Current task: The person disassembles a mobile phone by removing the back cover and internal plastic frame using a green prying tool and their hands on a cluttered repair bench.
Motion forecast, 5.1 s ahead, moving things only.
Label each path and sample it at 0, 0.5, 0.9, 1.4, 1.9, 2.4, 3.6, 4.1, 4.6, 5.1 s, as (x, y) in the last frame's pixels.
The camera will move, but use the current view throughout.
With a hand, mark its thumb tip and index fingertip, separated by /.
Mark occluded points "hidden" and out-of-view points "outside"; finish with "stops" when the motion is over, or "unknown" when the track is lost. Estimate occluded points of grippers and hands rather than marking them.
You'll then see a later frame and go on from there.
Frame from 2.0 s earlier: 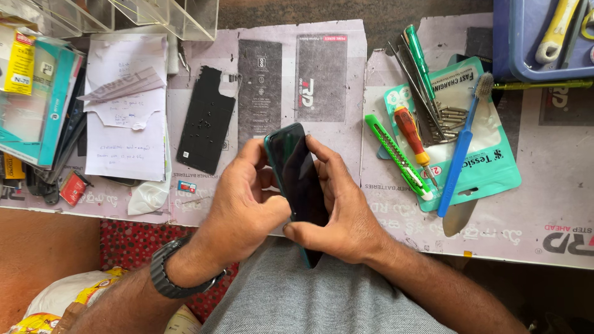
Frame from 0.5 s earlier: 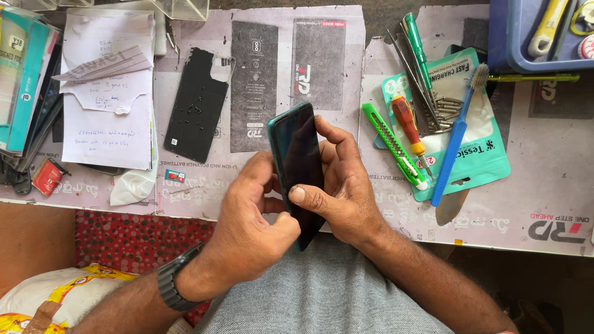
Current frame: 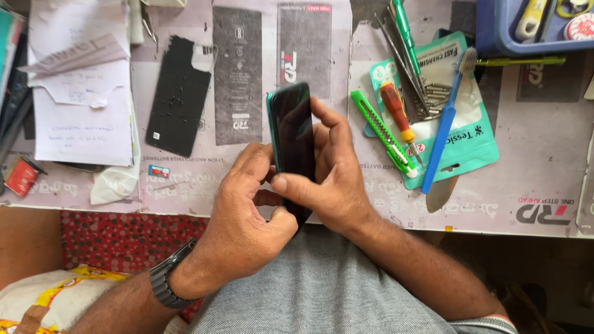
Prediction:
teal smartphone with black screen: (293, 151) (299, 148) (297, 146) (300, 145) (307, 143) (310, 133) (309, 122) (312, 117) stops
left hand: (283, 209)/(297, 155) (284, 209)/(299, 156) (282, 212)/(296, 157) (284, 219)/(296, 161) (286, 222)/(301, 161) (288, 216)/(292, 159) (284, 206)/(284, 154) (285, 204)/(283, 157) (287, 202)/(286, 158) (296, 203)/(291, 159)
right hand: (277, 183)/(312, 101) (281, 171)/(318, 97) (279, 170)/(320, 95) (281, 169)/(321, 96) (289, 165)/(329, 94) (292, 148)/(330, 85) (296, 133)/(329, 79) (301, 127)/(331, 78) (302, 128)/(332, 78) (306, 126)/(330, 79)

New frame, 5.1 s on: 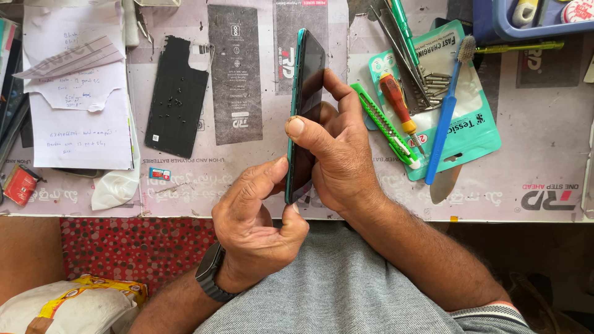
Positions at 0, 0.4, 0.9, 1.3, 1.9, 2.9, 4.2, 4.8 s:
teal smartphone with black screen: (304, 113) (294, 141) (286, 154) (285, 152) (287, 152) (285, 166) (282, 174) (279, 179)
left hand: (291, 202)/(283, 159) (256, 166)/(246, 72) (245, 146)/(263, 93) (244, 153)/(256, 99) (240, 159)/(260, 99) (225, 188)/(262, 115) (218, 195)/(274, 125) (234, 191)/(274, 137)
right hand: (297, 125)/(320, 76) (279, 180)/(314, 76) (273, 199)/(301, 91) (274, 200)/(302, 94) (285, 198)/(308, 101) (292, 208)/(302, 120) (295, 205)/(287, 127) (290, 209)/(279, 138)

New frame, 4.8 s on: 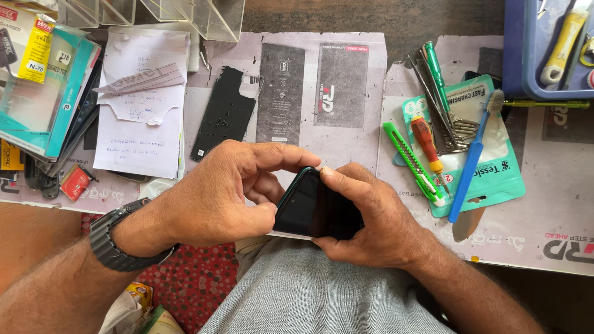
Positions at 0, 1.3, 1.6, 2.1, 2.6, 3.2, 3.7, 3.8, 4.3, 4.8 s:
teal smartphone with black screen: (316, 206) (307, 223) (306, 227) (314, 200) (314, 210) (319, 205) (327, 191) (324, 191) (333, 165) (345, 158)
left hand: (276, 211)/(316, 168) (280, 203)/(304, 194) (280, 206)/(301, 199) (270, 196)/(283, 187) (276, 217)/(295, 196) (280, 230)/(297, 203) (267, 226)/(294, 193) (262, 225)/(292, 191) (274, 223)/(295, 184) (300, 220)/(317, 172)
right hand: (318, 236)/(325, 170) (314, 245)/(317, 185) (321, 244)/(317, 193) (338, 213)/(308, 174) (337, 208)/(309, 182) (340, 184)/(309, 187) (345, 200)/(343, 135) (344, 205)/(350, 127) (366, 148)/(374, 92) (372, 113)/(375, 92)

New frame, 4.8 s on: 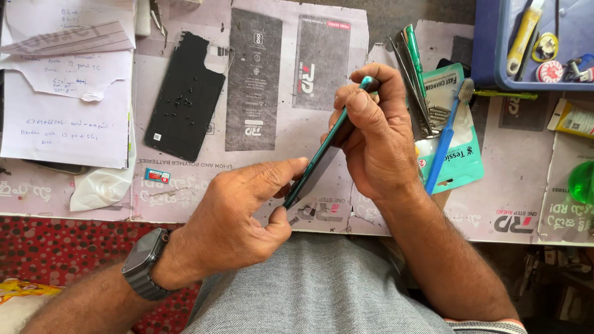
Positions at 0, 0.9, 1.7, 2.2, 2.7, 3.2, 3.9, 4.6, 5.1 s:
teal smartphone with black screen: (330, 144) (329, 146) (332, 144) (329, 148) (327, 152) (327, 156) (327, 153) (323, 149) (319, 158)
left hand: (284, 209)/(303, 159) (290, 201)/(315, 156) (299, 179)/(335, 67) (304, 166)/(336, 73) (307, 146)/(338, 84) (309, 136)/(338, 94) (306, 151)/(334, 82) (305, 129)/(326, 79) (303, 125)/(316, 92)
right hand: (359, 97)/(360, 75) (342, 109)/(353, 74) (344, 128)/(355, 53) (338, 127)/(350, 58) (331, 132)/(345, 62) (334, 133)/(344, 65) (335, 127)/(343, 65) (325, 134)/(342, 64) (301, 170)/(326, 68)

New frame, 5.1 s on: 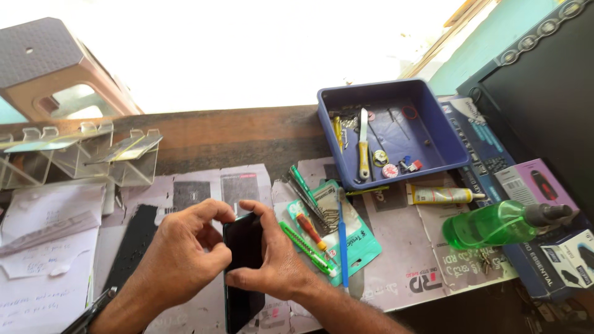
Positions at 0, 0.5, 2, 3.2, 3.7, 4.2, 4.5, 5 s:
left hand: (226, 246)/(232, 222) (221, 244)/(231, 226) (212, 243)/(222, 232) (196, 279)/(214, 259) (210, 270)/(225, 248) (206, 277)/(229, 244) (202, 284)/(226, 250) (203, 289)/(225, 251)
right hand: (230, 280)/(242, 204) (230, 280)/(242, 203) (221, 274)/(272, 196) (223, 303)/(242, 209) (225, 297)/(242, 206) (225, 301)/(241, 208) (231, 302)/(241, 208) (232, 301)/(235, 213)

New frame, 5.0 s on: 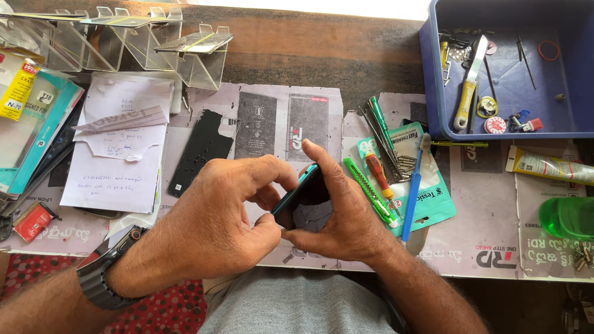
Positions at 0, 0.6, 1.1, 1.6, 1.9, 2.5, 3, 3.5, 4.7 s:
left hand: (273, 215)/(299, 180) (263, 227)/(306, 163) (265, 217)/(301, 179) (269, 227)/(313, 156) (273, 226)/(314, 159) (266, 221)/(315, 157) (257, 230)/(310, 166) (256, 229)/(307, 172) (257, 213)/(297, 170)
right hand: (290, 232)/(309, 141) (294, 239)/(303, 145) (292, 247)/(293, 149) (299, 240)/(309, 138) (299, 241)/(308, 139) (298, 239)/(310, 138) (296, 245)/(309, 140) (293, 245)/(297, 150) (292, 240)/(285, 147)

